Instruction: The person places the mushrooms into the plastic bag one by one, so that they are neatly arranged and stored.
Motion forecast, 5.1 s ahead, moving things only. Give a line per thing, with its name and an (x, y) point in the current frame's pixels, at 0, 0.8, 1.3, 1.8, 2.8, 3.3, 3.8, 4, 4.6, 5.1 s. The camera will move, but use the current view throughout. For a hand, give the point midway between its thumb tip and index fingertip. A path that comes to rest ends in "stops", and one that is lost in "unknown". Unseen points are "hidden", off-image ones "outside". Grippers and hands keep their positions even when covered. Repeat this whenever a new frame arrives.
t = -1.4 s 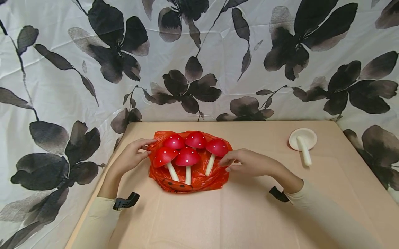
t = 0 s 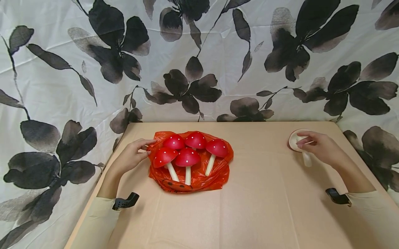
red-capped toy mushroom with white stem: (302, 144) (302, 144) (302, 145) (305, 144) (299, 135) (283, 130) (275, 128) (272, 128) (257, 129) (232, 133)
right hand: (298, 140) (307, 144) (301, 144) (306, 144) (300, 138) (285, 134) (279, 131) (274, 132) (258, 136) (232, 137)

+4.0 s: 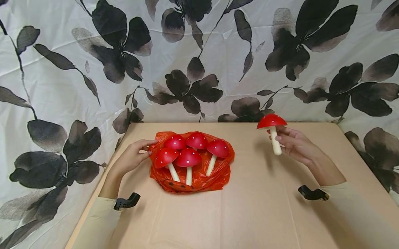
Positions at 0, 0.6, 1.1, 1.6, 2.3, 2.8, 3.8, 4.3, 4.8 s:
red-capped toy mushroom with white stem: (272, 128) (257, 129) (233, 133) (211, 148) (206, 160) (207, 161) (206, 163) (206, 161) (206, 160)
right hand: (275, 132) (259, 136) (233, 137) (210, 151) (204, 162) (205, 166) (205, 169) (208, 164) (210, 157)

